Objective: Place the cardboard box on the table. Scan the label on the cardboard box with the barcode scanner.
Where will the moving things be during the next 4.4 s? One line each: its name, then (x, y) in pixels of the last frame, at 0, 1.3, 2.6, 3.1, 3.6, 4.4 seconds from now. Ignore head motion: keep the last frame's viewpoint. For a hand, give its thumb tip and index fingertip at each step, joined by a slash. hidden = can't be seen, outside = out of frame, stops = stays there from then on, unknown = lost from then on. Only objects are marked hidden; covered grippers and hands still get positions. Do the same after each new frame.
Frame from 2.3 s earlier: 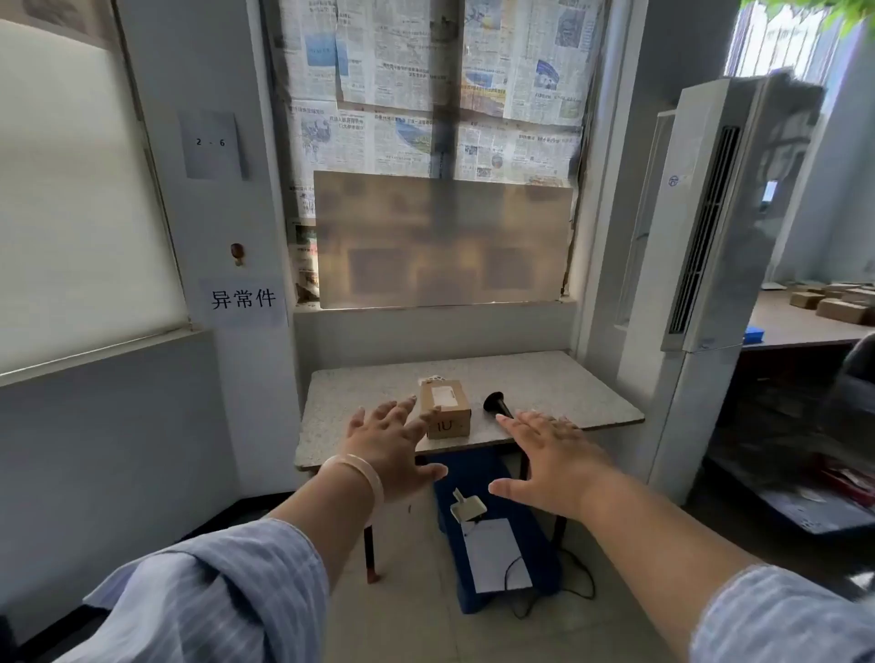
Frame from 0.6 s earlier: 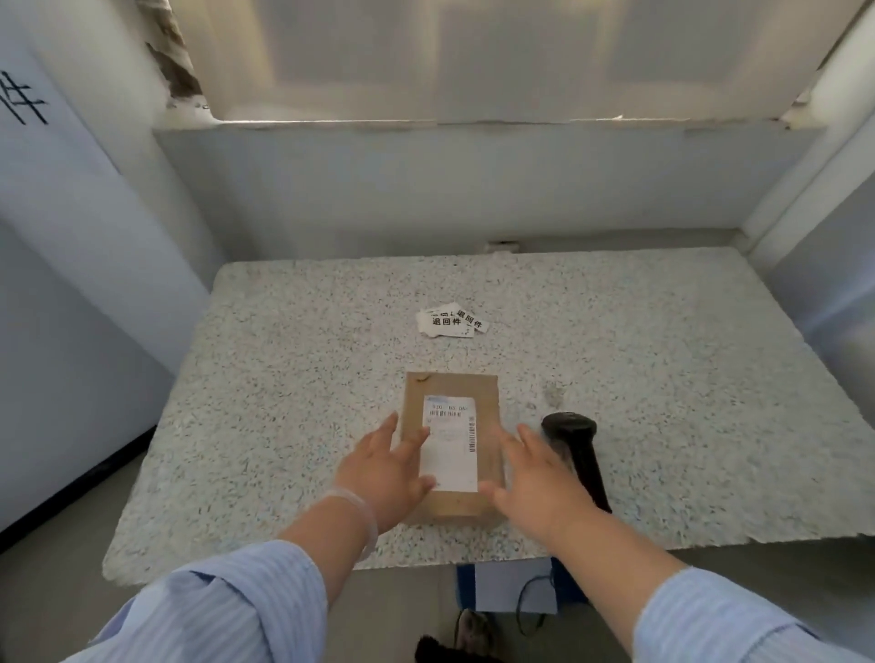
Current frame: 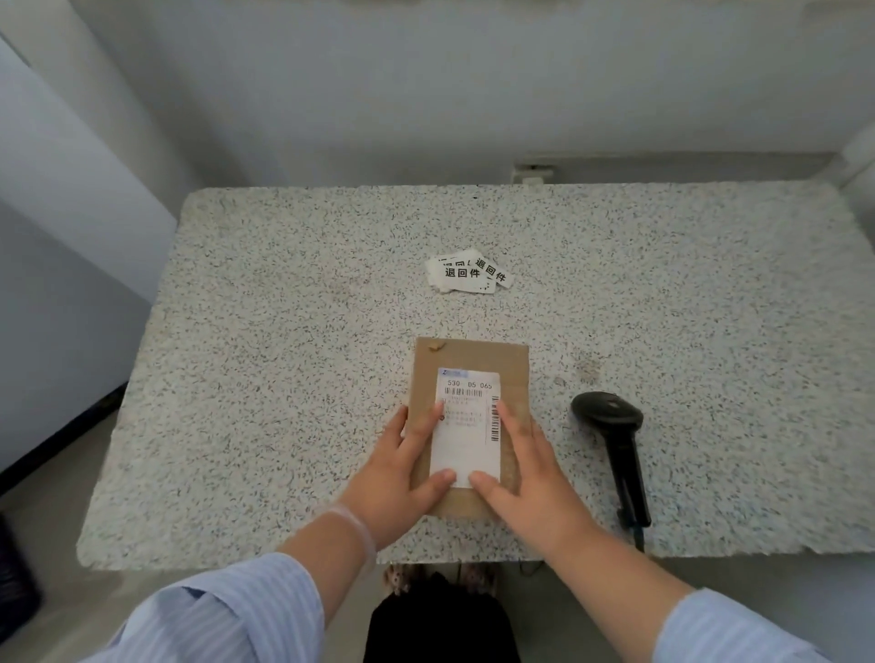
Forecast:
cardboard box with shipping label: (469, 427) (469, 351) (492, 333) (489, 334) (486, 342) (478, 419)
black barcode scanner: (618, 444) (617, 438) (594, 363) (583, 363) (595, 373) (599, 427)
left hand: (455, 470)/(442, 398) (462, 403)/(440, 325) (500, 394)/(477, 312) (493, 393)/(472, 312) (483, 402)/(461, 320) (473, 466)/(452, 395)
right hand: (469, 471)/(500, 394) (597, 439)/(635, 395) (566, 386)/(629, 309) (558, 387)/(620, 315) (576, 390)/(632, 322) (582, 434)/(618, 394)

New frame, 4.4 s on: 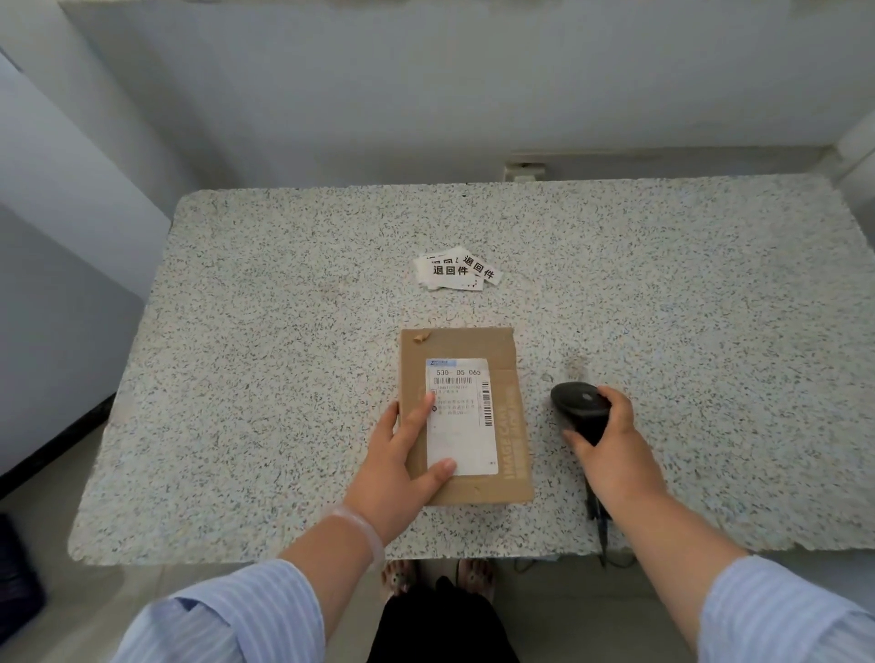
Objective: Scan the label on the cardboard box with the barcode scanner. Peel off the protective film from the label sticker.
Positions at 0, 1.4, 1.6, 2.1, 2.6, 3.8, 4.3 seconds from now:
black barcode scanner: (589, 424) (586, 461) stops
white label sticker with black characters: (480, 268) (476, 258) (483, 256) (465, 272) (473, 275) (513, 328) (496, 336)
left hand: (454, 461)/(433, 390) (433, 289)/(432, 271) (428, 283)/(426, 262) (449, 290)/(451, 292) (430, 304)/(436, 308) (460, 327)/(464, 337) (463, 327)/(468, 332)
right hand: (567, 429)/(603, 389) (477, 274)/(488, 265) (490, 262)/(493, 260) (471, 282)/(467, 276) (522, 283)/(515, 297) (481, 322)/(482, 309) (472, 325)/(472, 321)

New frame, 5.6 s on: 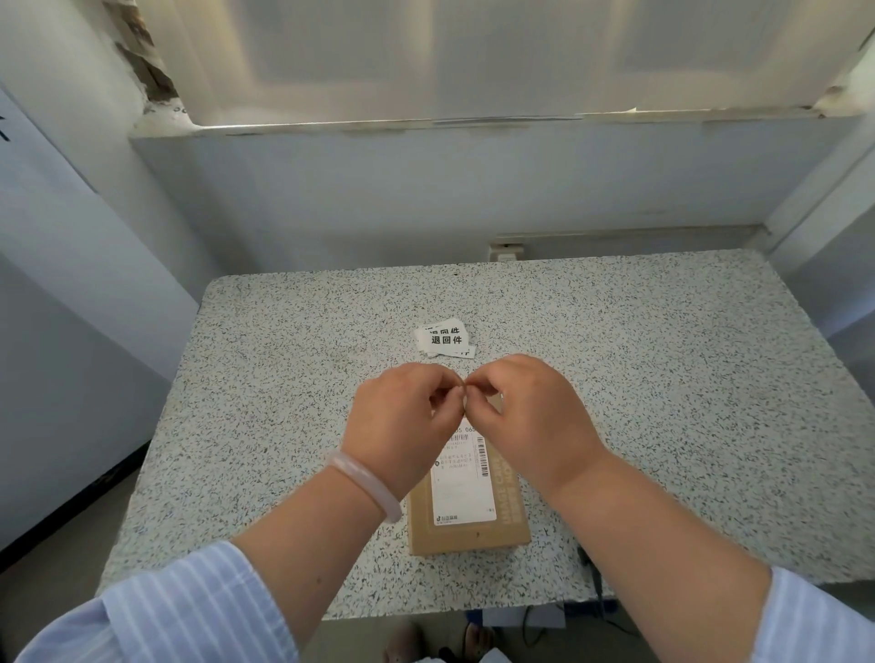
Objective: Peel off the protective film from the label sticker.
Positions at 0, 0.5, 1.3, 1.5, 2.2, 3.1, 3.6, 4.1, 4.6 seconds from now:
white label sticker with black characters: hidden (472, 374) (458, 391) (462, 391) (470, 399) (479, 404) (478, 400) (477, 396) (476, 391)
left hand: (461, 382)/(467, 387) (436, 381)/(448, 384) (416, 379)/(423, 387) (421, 377)/(422, 377) (489, 406)/(484, 379) (484, 401)/(483, 399) (487, 396)/(483, 394) (474, 391)/(477, 404) (482, 391)/(479, 393)
right hand: (467, 389)/(468, 390) (494, 367)/(488, 361) (495, 400)/(492, 382) (502, 397)/(501, 382) (497, 392)/(487, 398) (483, 402)/(480, 405) stops

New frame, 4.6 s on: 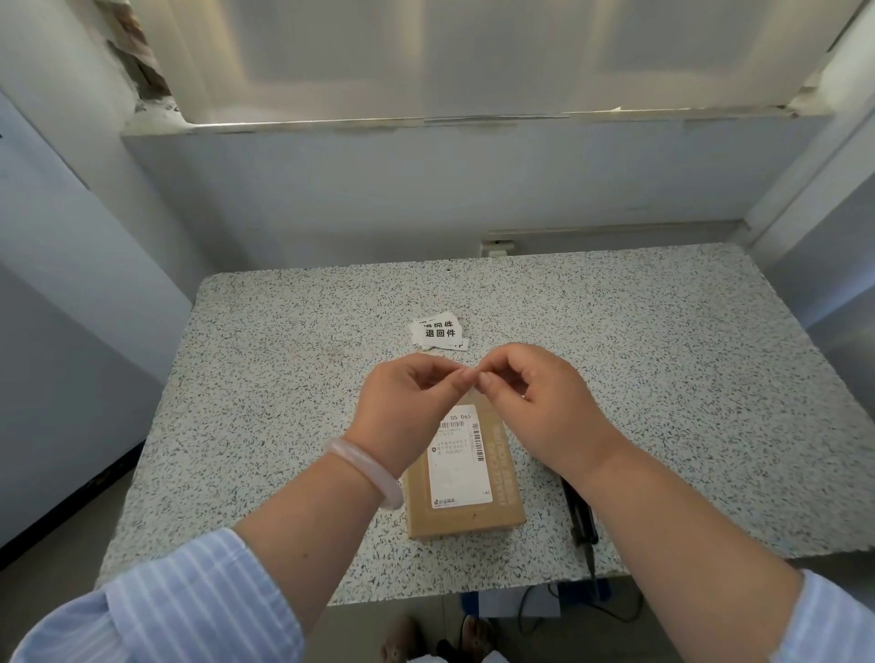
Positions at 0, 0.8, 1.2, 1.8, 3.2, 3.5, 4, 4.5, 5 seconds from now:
white label sticker with black characters: (472, 370) (474, 373) (475, 375) (496, 389) hidden hidden hidden hidden (476, 384)
left hand: (478, 369)/(475, 372) (481, 374)/(484, 371) (471, 369)/(482, 374) (463, 386)/(463, 380) (477, 384)/(479, 391) (479, 378)/(482, 387) (474, 388)/(475, 392) (476, 390)/(472, 398) (470, 383)/(479, 385)
right hand: (479, 375)/(474, 378) (483, 369)/(479, 376) (479, 372)/(476, 378) (528, 360)/(517, 379) (481, 386)/(480, 383) (483, 383)/(484, 384) (482, 387)/(485, 393) (481, 392)/(490, 404) (480, 379)/(475, 373)

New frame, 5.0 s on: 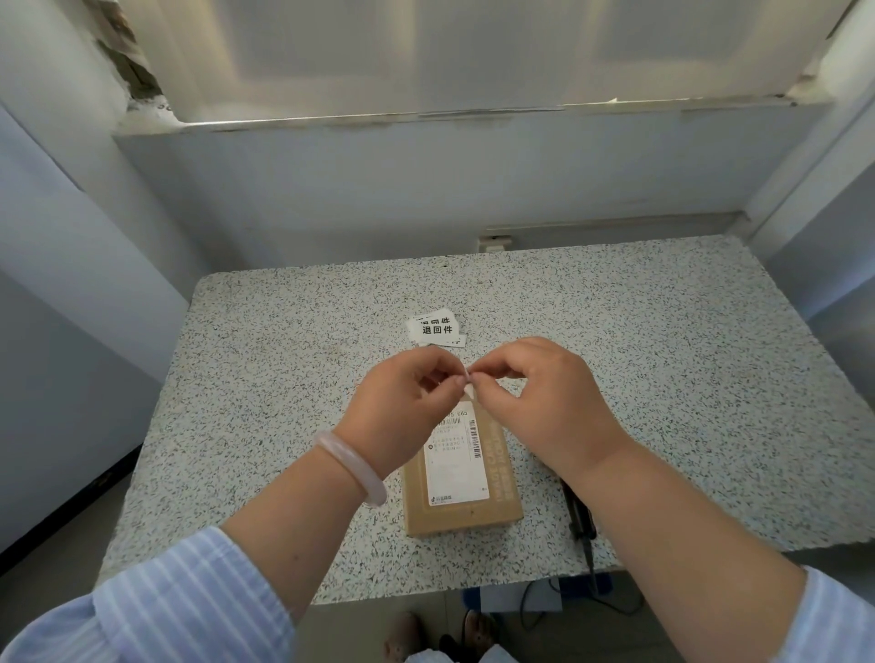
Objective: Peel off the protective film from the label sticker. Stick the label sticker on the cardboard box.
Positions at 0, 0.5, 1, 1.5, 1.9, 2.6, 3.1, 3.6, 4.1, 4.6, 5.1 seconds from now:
white label sticker with black characters: (469, 381) (475, 374) (481, 365) (491, 372) (497, 374) (499, 378) (480, 345) (455, 345) (464, 388) (463, 423) (446, 414)
translucent sticker backing film: hidden hidden hidden hidden hidden hidden hidden hidden (415, 392) (287, 451) (285, 472)
left hand: (463, 380)/(472, 382) (464, 373)/(463, 383) (460, 377)/(471, 377) (468, 365)/(473, 367) (462, 373)/(465, 380) (454, 381)/(461, 382) (457, 370)/(457, 368) (461, 373)/(469, 371) (385, 392)/(393, 395) (286, 454)/(282, 454) (457, 448)/(441, 414)
right hand: (473, 376)/(468, 371) (472, 376)/(476, 380) (480, 358)/(460, 350) (480, 365)/(481, 376) (483, 363)/(489, 368) (482, 370)/(492, 366) (471, 367)/(482, 359) (466, 365)/(463, 364) (488, 382)/(489, 396) (475, 417)/(476, 428) (457, 414)/(458, 426)

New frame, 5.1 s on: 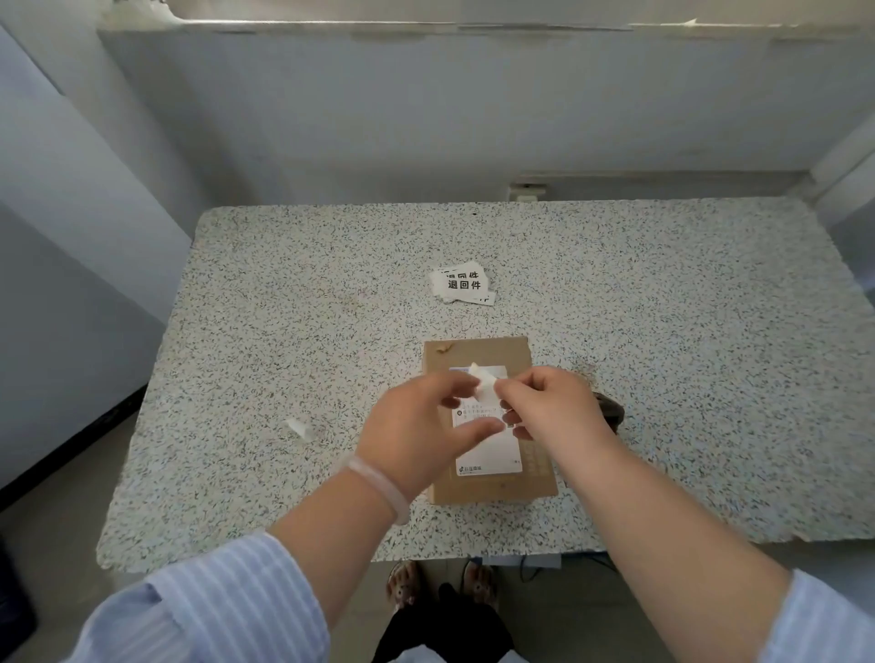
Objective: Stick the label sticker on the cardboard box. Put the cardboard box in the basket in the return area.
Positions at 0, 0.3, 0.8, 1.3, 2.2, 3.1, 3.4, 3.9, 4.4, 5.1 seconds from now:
cardboard box with shipping label: (487, 421) (487, 421) (487, 421) (487, 421) (487, 421) (487, 421) (482, 420) (340, 391) outside hidden
white label sticker with black characters: (485, 381) (484, 370) (481, 346) (480, 348) (474, 354) (477, 353) (478, 353) (294, 297) hidden hidden
left hand: (502, 421)/(481, 381) (470, 364)/(472, 363) (461, 344)/(466, 345) (459, 335)/(457, 346) (456, 347)/(437, 358) (457, 417)/(434, 359) (478, 453)/(443, 370) (350, 466)/(258, 357) unknown
right hand: (498, 382)/(498, 395) (493, 352)/(499, 366) (506, 343)/(507, 340) (502, 340)/(504, 350) (496, 345)/(509, 356) (504, 415)/(517, 356) (489, 449)/(507, 365) (356, 451)/(344, 316) unknown

